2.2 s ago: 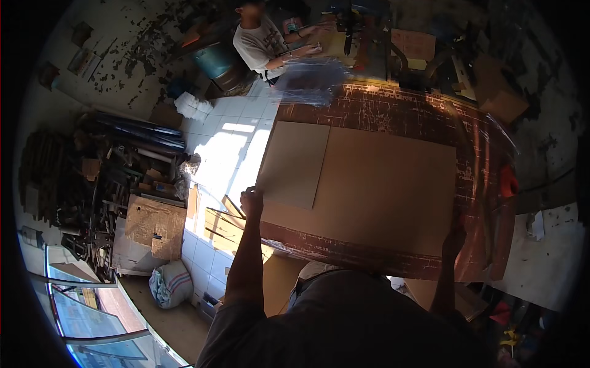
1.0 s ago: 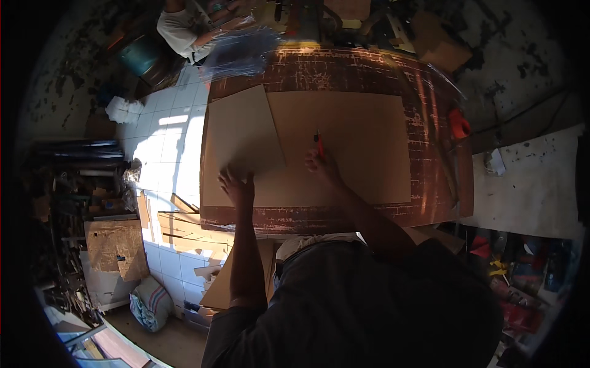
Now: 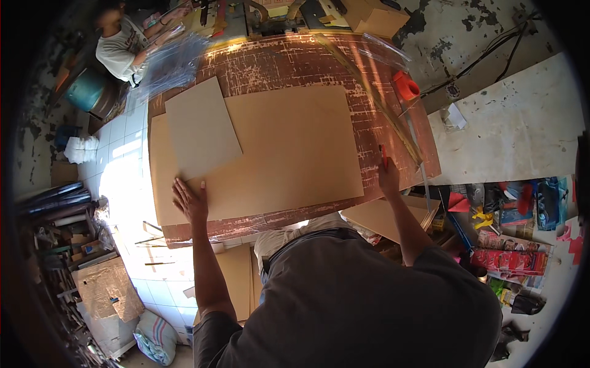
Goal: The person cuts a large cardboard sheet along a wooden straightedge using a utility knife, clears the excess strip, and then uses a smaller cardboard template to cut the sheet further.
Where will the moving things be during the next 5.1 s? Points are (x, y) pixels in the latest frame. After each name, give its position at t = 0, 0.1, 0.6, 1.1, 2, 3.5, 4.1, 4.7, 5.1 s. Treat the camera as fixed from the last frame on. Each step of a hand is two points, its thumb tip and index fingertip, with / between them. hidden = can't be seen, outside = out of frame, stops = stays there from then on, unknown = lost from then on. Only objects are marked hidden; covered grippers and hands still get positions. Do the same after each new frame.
red utility knife: (383, 155) (394, 141) (396, 128) (406, 123) (340, 168) (349, 168) stops
long wooden straightedge: (376, 95) (376, 95) (378, 83) (390, 95) (300, 210) (317, 197) (302, 195) (318, 192) (317, 192)
left hand: (203, 183)/(176, 178) (201, 187)/(175, 186) (305, 189)/(275, 182) (294, 198)/(279, 183) (248, 200)/(224, 210) unknown
right hand: (379, 160)/(381, 162) (389, 144)/(394, 147) (393, 141)/(401, 134) (395, 133)/(400, 118) (341, 181)/(343, 170) (352, 181)/(353, 170) (355, 180)/(354, 167) stops

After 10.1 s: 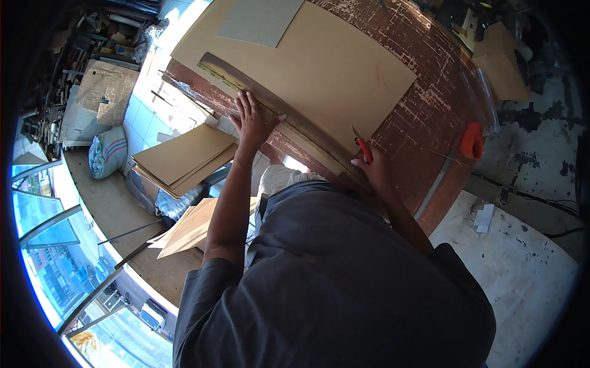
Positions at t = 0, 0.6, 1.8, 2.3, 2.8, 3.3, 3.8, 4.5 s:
red utility knife: (363, 147) (364, 146) (366, 146) (366, 145) (365, 147) (363, 148) (366, 141) (274, 84)
right hand: (353, 162)/(362, 147) (353, 161)/(363, 147) (355, 160)/(365, 155) (355, 160)/(365, 155) (355, 160)/(363, 148) (353, 161)/(362, 147) (356, 147)/(361, 145) (280, 88)/(286, 85)

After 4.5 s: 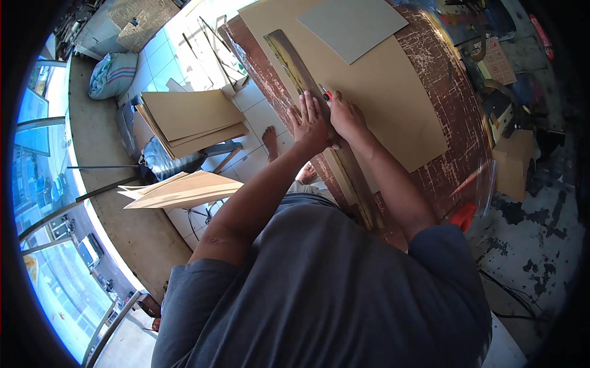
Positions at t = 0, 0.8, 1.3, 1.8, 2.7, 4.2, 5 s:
red utility knife: (327, 95) (332, 107) (371, 192) (372, 166) (322, 92) (330, 96) (324, 97)
right hand: (331, 102)/(337, 101) (338, 118)/(341, 117) (372, 201)/(377, 198) (372, 173)/(374, 167) (321, 95)/(328, 101) (328, 99)/(338, 106) (323, 100)/(330, 106)

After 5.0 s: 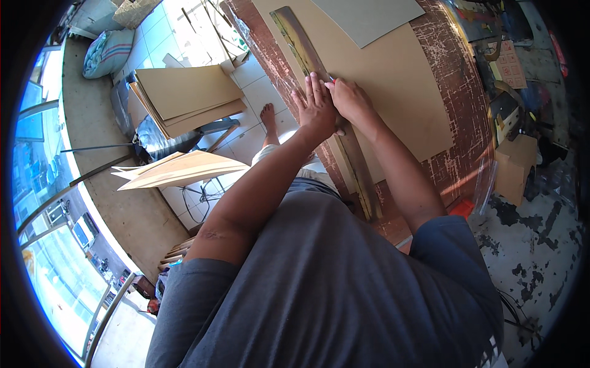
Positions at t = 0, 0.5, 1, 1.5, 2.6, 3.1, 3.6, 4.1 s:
red utility knife: (332, 79) (359, 140) (379, 196) (390, 186) (372, 197) (365, 179) (390, 173) (401, 187)
long wooden straightedge: (334, 112) (334, 112) (335, 113) (334, 114) (331, 112) (318, 92) (304, 70) (303, 76)
left hand: (342, 132)/(320, 80) (341, 132)/(318, 79) (339, 131)/(317, 77) (338, 131)/(316, 75) (335, 130)/(315, 75) (321, 106)/(299, 52) (282, 20)/(271, 8) outside
right hand: (330, 83)/(337, 89) (356, 145)/(365, 150) (377, 196)/(383, 198) (386, 172)/(387, 173) (361, 198)/(376, 191) (351, 184)/(368, 174) (377, 165)/(385, 165) (398, 175)/(408, 177)

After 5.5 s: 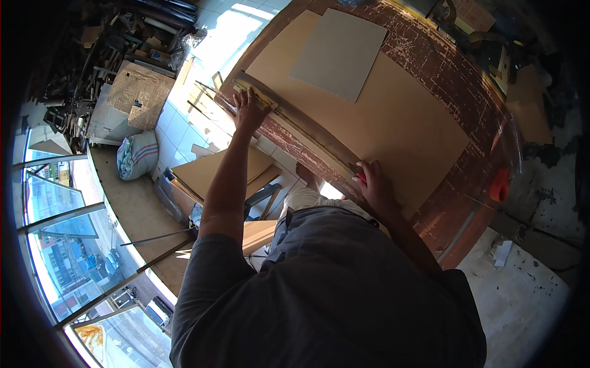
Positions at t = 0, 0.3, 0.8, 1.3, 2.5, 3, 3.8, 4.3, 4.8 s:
red utility knife: (360, 174) (363, 173) (373, 174) (380, 175) (376, 173) (365, 173) (342, 133) (264, 76) (260, 76)
left hand: (277, 107)/(248, 87) (277, 107)/(249, 87) (281, 109)/(253, 88) (286, 110)/(257, 90) (285, 109)/(256, 90) (279, 106)/(253, 87) (299, 121)/(260, 91) (305, 124)/(268, 95) (305, 123)/(274, 92)
right hand: (356, 180)/(360, 165) (356, 178)/(364, 163) (360, 180)/(370, 161) (365, 183)/(378, 163) (362, 181)/(376, 163) (358, 178)/(366, 162) (339, 138)/(344, 129) (267, 80)/(274, 78) (265, 84)/(270, 80)

